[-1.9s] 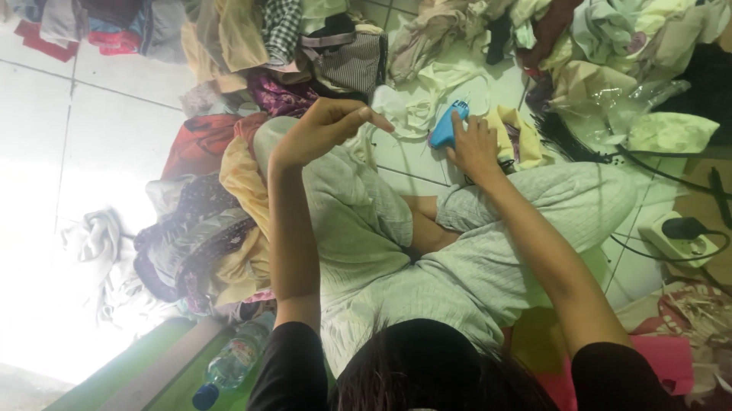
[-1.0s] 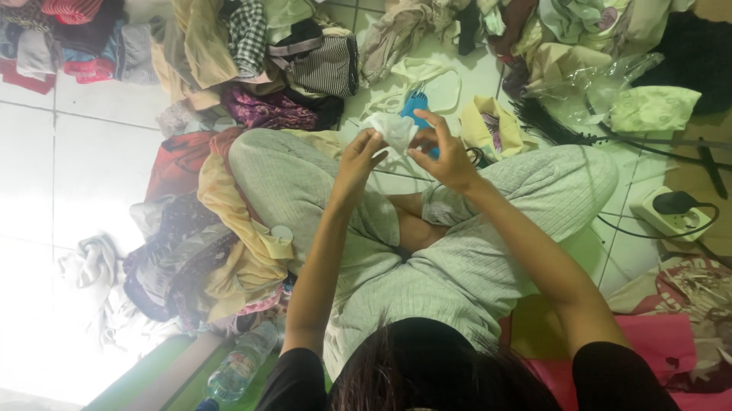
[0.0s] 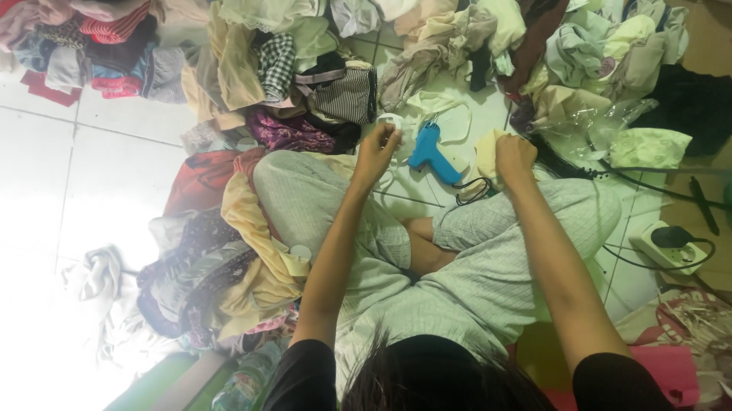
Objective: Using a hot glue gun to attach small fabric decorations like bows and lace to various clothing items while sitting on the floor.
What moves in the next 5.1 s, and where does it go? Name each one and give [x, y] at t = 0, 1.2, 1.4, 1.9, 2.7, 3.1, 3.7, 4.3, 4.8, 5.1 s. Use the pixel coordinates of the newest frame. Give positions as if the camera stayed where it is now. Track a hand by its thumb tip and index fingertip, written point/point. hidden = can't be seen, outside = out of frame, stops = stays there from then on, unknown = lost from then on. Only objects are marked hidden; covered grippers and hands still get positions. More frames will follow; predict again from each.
small white strappy underwear: [391, 135] [410, 145] [412, 155] [415, 156] [398, 138] [389, 128] [397, 128] [405, 142] [434, 134] [429, 134]
round purple tag: hidden [479, 147] [454, 150] [508, 152] [426, 146] [402, 130] [403, 128] [412, 135] [441, 142] [442, 143]
left hand: [400, 132]/[400, 130] [411, 144]/[412, 119] [423, 143]/[427, 140] [421, 147]/[427, 143] [417, 147]/[417, 144] [403, 136]/[397, 123] [403, 133]/[402, 124] [413, 139]/[412, 133] [441, 142]/[443, 140] [439, 144]/[438, 138]
right hand: [508, 144]/[508, 151] [486, 145]/[491, 142] [461, 145]/[465, 146] [518, 150]/[521, 150] [450, 142]/[445, 132] [440, 170]/[452, 138] [483, 251]/[484, 240] outside/[703, 408] [623, 360]/[620, 355] [617, 335]/[604, 333]

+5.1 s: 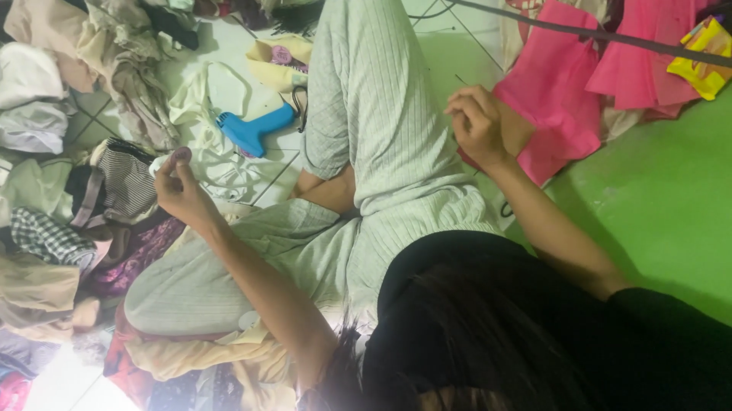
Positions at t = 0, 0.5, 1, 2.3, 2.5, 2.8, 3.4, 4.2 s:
blue gun-shaped tool: [253, 129] [253, 129] [253, 129] [226, 96] [225, 136] [200, 142] [201, 149] [204, 158]
small white strappy underwear: [161, 167] [148, 173] [153, 178] [126, 185] [127, 184] [129, 186] [122, 185] [113, 183]
round purple tag: [181, 155] [167, 163] [172, 169] [134, 164] [138, 162] [140, 161] [138, 167] [132, 163]
left hand: [179, 160]/[174, 156] [169, 168]/[170, 161] [173, 176]/[168, 169] [137, 169]/[141, 169] [142, 168]/[140, 168] [147, 168]/[132, 164] [140, 171]/[138, 175] [134, 170]/[132, 177]
right hand: [459, 102]/[450, 113] [427, 84]/[418, 88] [354, 66]/[343, 71] [225, 146]/[215, 132] [213, 194]/[204, 174] [186, 200]/[192, 189] [187, 200]/[197, 191] [203, 180]/[182, 172]

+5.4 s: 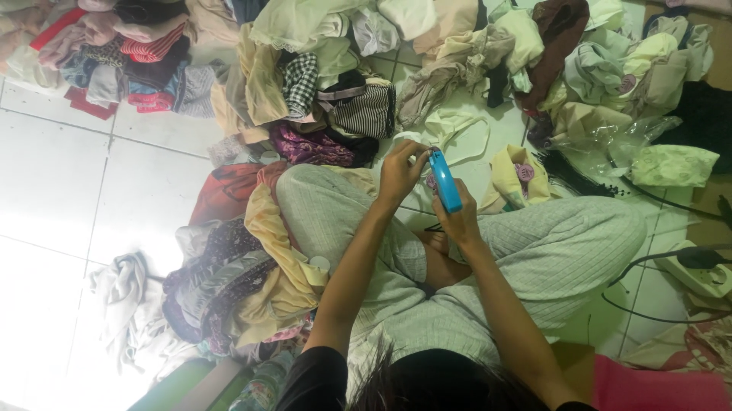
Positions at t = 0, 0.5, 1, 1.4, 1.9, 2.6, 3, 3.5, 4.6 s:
small white strappy underwear: [409, 139] [379, 126] [381, 127] [385, 128] [383, 130] [384, 127] [385, 128] [391, 129] [394, 140]
round purple tag: [432, 152] [397, 127] [403, 131] [413, 140] [412, 142] [411, 138] [410, 138] [420, 142] [421, 151]
left hand: [430, 152]/[428, 150] [391, 128]/[392, 130] [399, 132]/[397, 135] [409, 138]/[407, 139] [409, 144]/[408, 142] [406, 140]/[406, 139] [406, 140]/[406, 137] [414, 144]/[415, 140] [424, 152]/[420, 155]
right hand: [436, 194]/[437, 185] [465, 192]/[475, 168] [510, 182]/[518, 173] [557, 160]/[562, 151] [561, 146]/[570, 148] [568, 148]/[567, 141] [607, 119]/[606, 112] [442, 152]/[446, 153] [431, 148]/[433, 152]

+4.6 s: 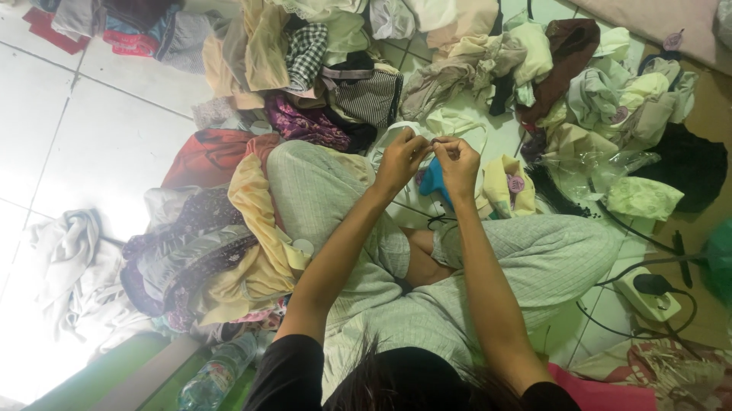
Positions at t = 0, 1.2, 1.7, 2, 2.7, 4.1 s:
small white strappy underwear: [403, 130] [423, 169] [432, 175] [434, 171] [435, 173] [436, 180]
round purple tag: [428, 146] [432, 172] hidden hidden hidden hidden
left hand: [430, 148]/[426, 149] [436, 167]/[434, 166] [436, 167]/[437, 159] [432, 169]/[437, 154] [434, 174]/[438, 156] [443, 177]/[443, 172]
right hand: [437, 145]/[438, 148] [442, 172]/[442, 170] [446, 169]/[447, 168] [451, 168]/[453, 166] [446, 172]/[448, 169] [450, 171]/[446, 173]

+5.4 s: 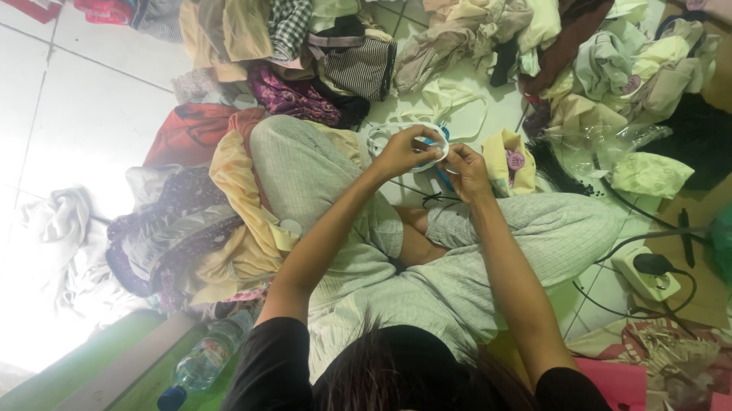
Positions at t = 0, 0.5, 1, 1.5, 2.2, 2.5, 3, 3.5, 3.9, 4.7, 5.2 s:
small white strappy underwear: [435, 153] [433, 162] [437, 155] [437, 156] [435, 153] [433, 152] [440, 156] [425, 146] [418, 145] [433, 152] [431, 153]
left hand: [439, 156]/[438, 142] [441, 155]/[440, 147] [433, 149]/[432, 147] [435, 152]/[433, 150] [437, 143]/[429, 148] [440, 157]/[427, 148] [439, 161]/[428, 151] [417, 131]/[418, 131] [413, 128]/[413, 128] [425, 139]/[422, 134] [423, 133]/[427, 154]
right hand: [447, 151]/[448, 154] [438, 150]/[443, 156] [455, 155]/[462, 155] [451, 158]/[457, 158] [452, 159]/[457, 159] [448, 161]/[454, 163] [459, 163]/[464, 164] [435, 160]/[443, 164] [423, 162]/[430, 166] [446, 159]/[451, 164] [446, 157]/[453, 167]

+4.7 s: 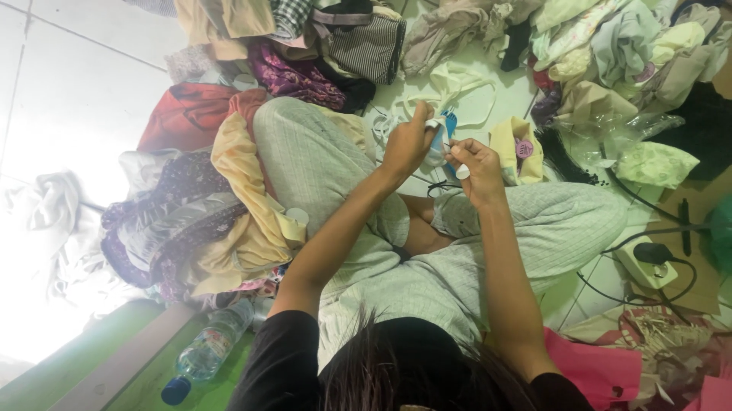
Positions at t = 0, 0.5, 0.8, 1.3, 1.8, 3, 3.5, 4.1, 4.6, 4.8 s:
small white strappy underwear: [440, 139] [438, 140] [439, 138] [439, 134] [440, 131] [450, 157] [444, 154] [432, 158] stops
left hand: [434, 125]/[430, 120] [431, 118]/[433, 140] [434, 119]/[432, 145] [434, 119]/[429, 145] [439, 124]/[430, 142] [454, 140]/[457, 141] [449, 137]/[445, 139] [421, 108]/[422, 110] [400, 98]/[402, 100] [405, 98]/[405, 98]
right hand: [454, 147]/[459, 152] [455, 145]/[461, 155] [452, 148]/[459, 158] [448, 149]/[455, 157] [441, 149]/[448, 155] [455, 149]/[465, 157] [448, 146]/[454, 145] [446, 149]/[452, 143] [466, 166]/[461, 145] [460, 150]/[453, 139]

